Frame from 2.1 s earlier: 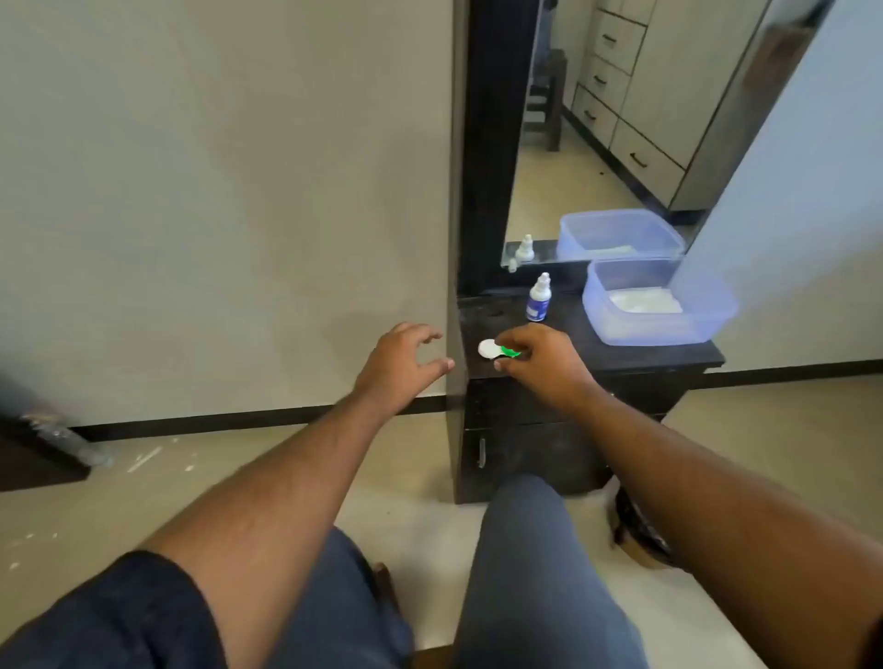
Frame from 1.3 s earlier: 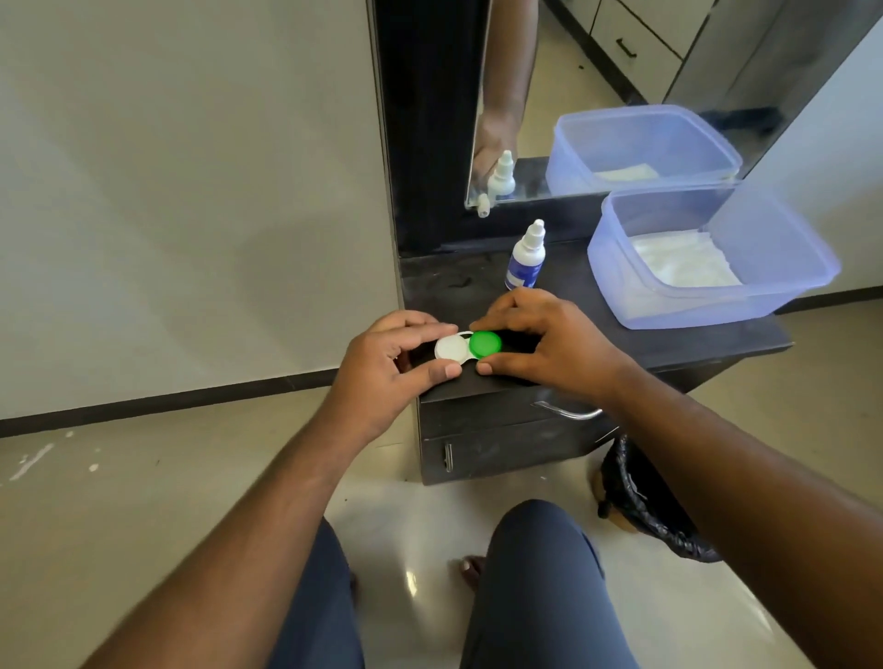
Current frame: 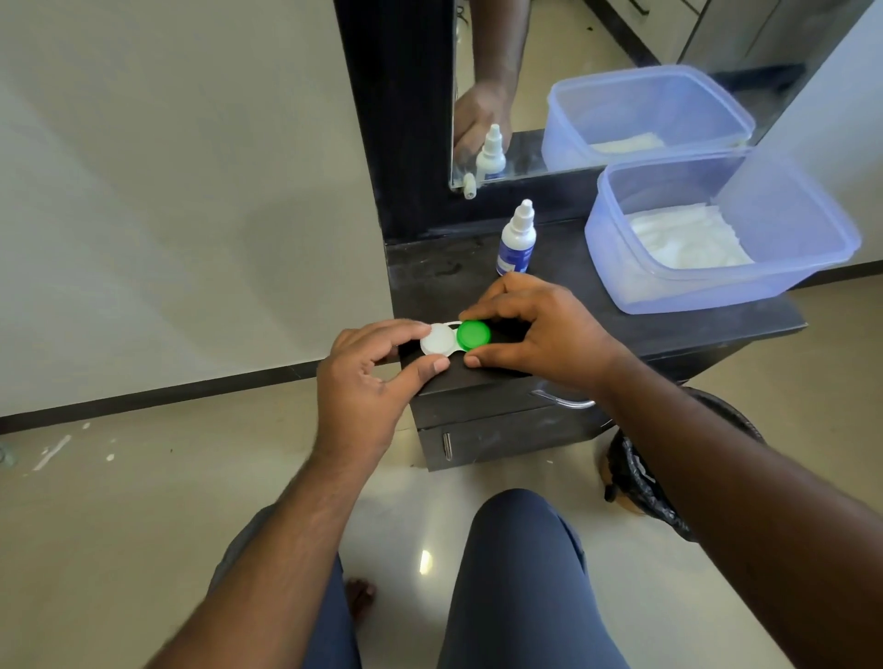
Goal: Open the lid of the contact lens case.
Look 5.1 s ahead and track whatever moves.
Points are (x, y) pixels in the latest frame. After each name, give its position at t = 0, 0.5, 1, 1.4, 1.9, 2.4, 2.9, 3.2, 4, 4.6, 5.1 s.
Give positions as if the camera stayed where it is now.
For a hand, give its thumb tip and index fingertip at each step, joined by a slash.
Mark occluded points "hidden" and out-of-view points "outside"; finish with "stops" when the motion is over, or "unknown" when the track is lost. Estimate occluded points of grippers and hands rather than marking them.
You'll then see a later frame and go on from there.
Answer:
translucent white lens case cap: (437, 339) (441, 336) (427, 286) (432, 297) stops
green lens case cap: (473, 335) (477, 332) (476, 334) (472, 331) (475, 331) (477, 328) (478, 330) (476, 328) (476, 329) (469, 293) (470, 302)
left hand: (445, 356)/(429, 317) (439, 351)/(432, 303) (426, 284)/(425, 274) (438, 266)/(436, 274) (453, 351)/(439, 312) (448, 348)/(438, 307) (450, 350)/(441, 309) stops
right hand: (464, 357)/(455, 311) (468, 356)/(457, 311) (466, 356)/(456, 314) (465, 356)/(456, 309) (467, 354)/(461, 306) (466, 349)/(459, 310) (472, 358)/(463, 303) (473, 353)/(465, 303) (478, 349)/(461, 311) (474, 302)/(465, 283) (483, 274)/(482, 288)

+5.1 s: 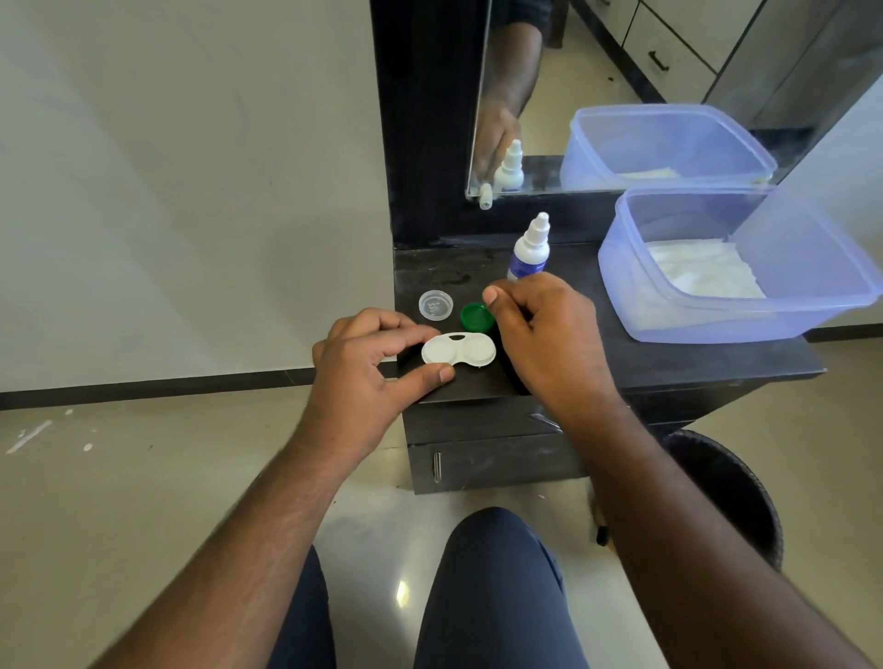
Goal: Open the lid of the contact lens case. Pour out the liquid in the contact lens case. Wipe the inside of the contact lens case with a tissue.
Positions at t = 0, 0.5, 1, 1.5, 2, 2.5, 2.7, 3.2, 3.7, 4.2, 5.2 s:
white contact lens case: (458, 350) (535, 356) (764, 420) (827, 493) (762, 492) (748, 476) (745, 475) (775, 452) (813, 422) (574, 339) (554, 344)
left hand: (456, 363)/(449, 323) (535, 380)/(523, 327) (766, 477)/(771, 383) (790, 409)/(813, 389) (786, 394)/(822, 374) (798, 394)/(829, 372) (801, 392)/(834, 370) (820, 398)/(847, 376) (695, 403)/(699, 387) (521, 377)/(510, 333) (569, 360)/(533, 349)
right hand: (493, 288)/(491, 303) (549, 399)/(553, 329) (792, 457)/(809, 407) (840, 521)/(861, 490) (772, 508)/(767, 474) (769, 480)/(745, 450) (758, 486)/(740, 452) (785, 471)/(795, 440) (847, 461)/(845, 409) (594, 364)/(597, 320) (720, 250)/(714, 229)

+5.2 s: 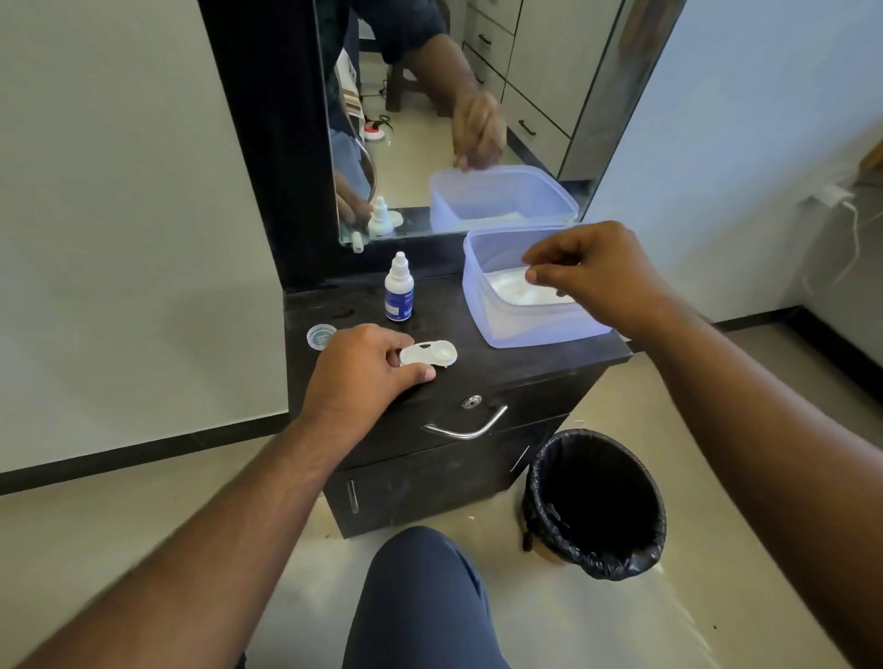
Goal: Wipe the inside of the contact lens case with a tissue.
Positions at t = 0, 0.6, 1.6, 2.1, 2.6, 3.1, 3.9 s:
white contact lens case: (428, 355) (444, 351) (444, 351) (452, 360) (409, 391) (262, 551) (265, 572)
white tissue: (524, 287) (515, 289) (546, 239) (576, 242) (515, 357) (305, 554) (272, 555)
left hand: (436, 365)/(410, 361) (427, 324)/(427, 340) (447, 321)/(429, 348) (449, 346)/(442, 346) (395, 386)/(399, 395) (247, 547)/(256, 548) (269, 554)/(273, 561)
right hand: (528, 267)/(523, 253) (513, 284)/(501, 275) (563, 228)/(563, 218) (568, 189)/(583, 196) (489, 319)/(488, 299) (284, 544)/(274, 519) (299, 583)/(269, 577)

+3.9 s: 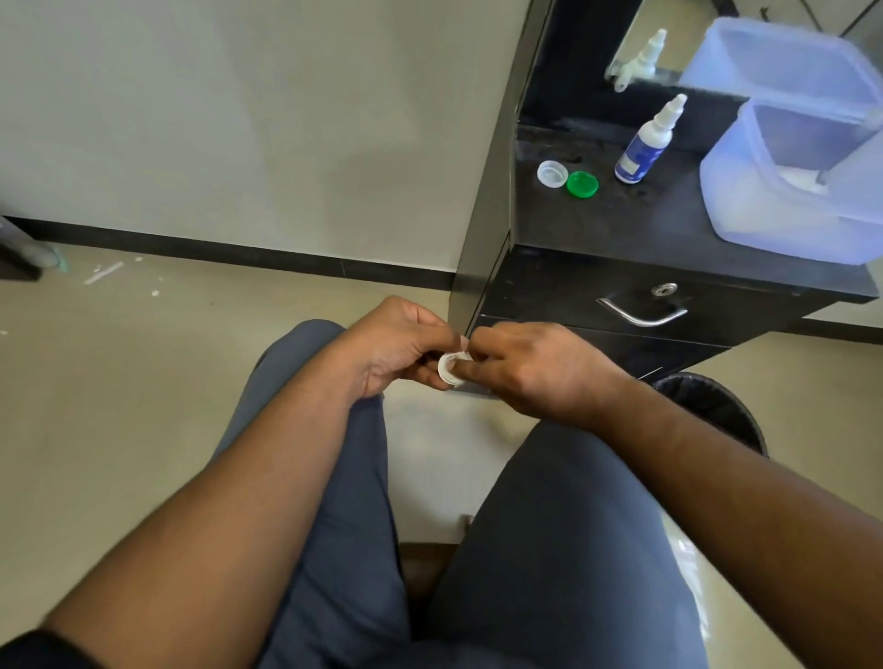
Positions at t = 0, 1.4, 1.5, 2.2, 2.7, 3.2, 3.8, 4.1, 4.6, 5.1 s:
white contact lens case: (457, 360) (449, 322) (445, 322) (452, 335) (439, 352) (443, 353) (451, 310) (448, 307) (448, 317) (447, 316)
white tissue: (464, 350) (442, 332) (440, 332) (509, 342) (444, 345) (449, 347) (455, 319) (445, 321) (456, 327) (445, 334)
left hand: (465, 347)/(460, 356) (439, 315)/(441, 319) (435, 315)/(435, 318) (446, 325)/(445, 329) (445, 340)/(447, 347) (446, 342)/(448, 346) (443, 301)/(444, 303) (440, 300)/(439, 303) (440, 312)/(438, 314) (441, 309)/(440, 311)
right hand: (483, 378)/(463, 364) (447, 342)/(438, 326) (443, 340)/(434, 327) (507, 303)/(494, 287) (461, 357)/(439, 346) (465, 359)/(446, 345) (466, 338)/(451, 316) (456, 339)/(443, 320) (470, 358)/(442, 321) (454, 343)/(437, 326)

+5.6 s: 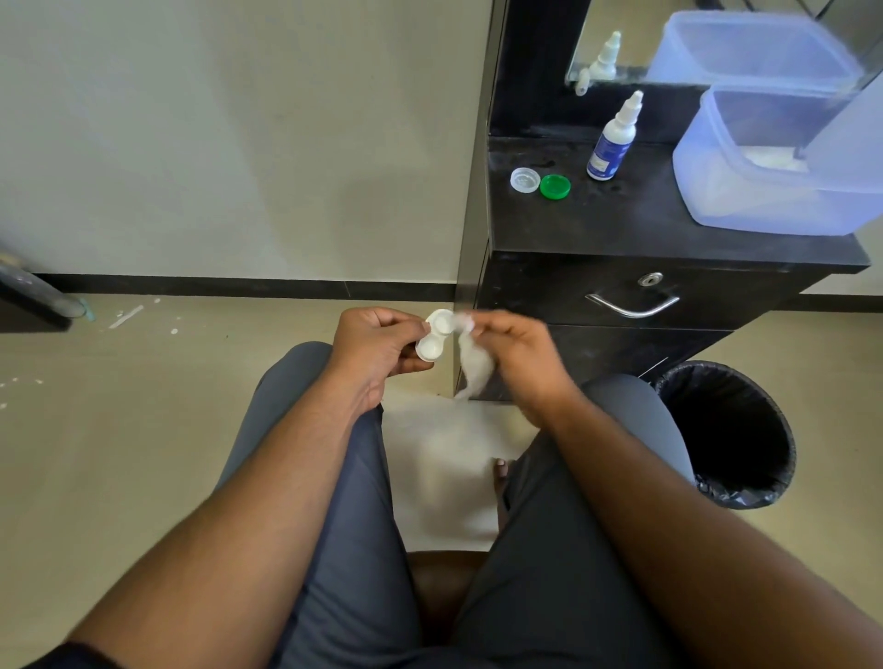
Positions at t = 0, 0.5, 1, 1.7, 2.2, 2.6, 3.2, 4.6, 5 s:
white contact lens case: (436, 334) (439, 343) (434, 359) (442, 368) (444, 355) (440, 347) (442, 356) (443, 364) (440, 356)
white tissue: (472, 357) (458, 334) (451, 348) (455, 361) (479, 377) (453, 339) (479, 365) (467, 376) (458, 359)
left hand: (428, 328)/(426, 331) (435, 332)/(439, 334) (428, 342)/(441, 346) (437, 355)/(446, 355) (439, 343)/(445, 342) (435, 336)/(441, 337) (433, 346)/(443, 344) (439, 349)/(448, 347) (435, 343)/(444, 341)
right hand: (472, 329)/(452, 317) (473, 338)/(453, 325) (466, 361)/(452, 351) (463, 356)/(467, 358) (466, 349)/(465, 349) (459, 347)/(451, 335) (481, 332)/(474, 327) (463, 349)/(470, 358) (464, 360)/(453, 340)

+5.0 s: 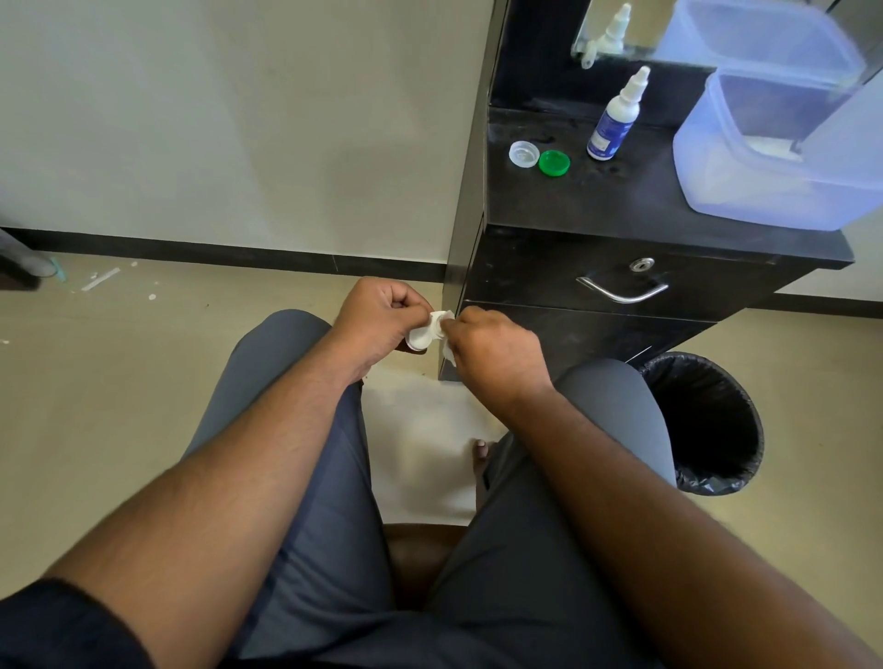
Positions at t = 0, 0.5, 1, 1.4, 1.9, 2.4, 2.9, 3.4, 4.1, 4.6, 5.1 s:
white contact lens case: (428, 331) (430, 339) (417, 320) (421, 338) (428, 338) (437, 321) (432, 319) (437, 330) (438, 312) (437, 328) (437, 338)
white tissue: (446, 335) (448, 354) (475, 328) (435, 337) (444, 330) (502, 331) (454, 312) (445, 313) (459, 330) (455, 329) (441, 339)
right hand: (452, 336)/(442, 316) (457, 329)/(451, 321) (474, 309)/(465, 294) (448, 349)/(440, 335) (445, 325)/(450, 332) (487, 293)/(474, 300) (458, 314)/(456, 300) (440, 326)/(437, 317) (451, 314)/(450, 297) (448, 315)/(445, 295) (444, 325)/(442, 323)

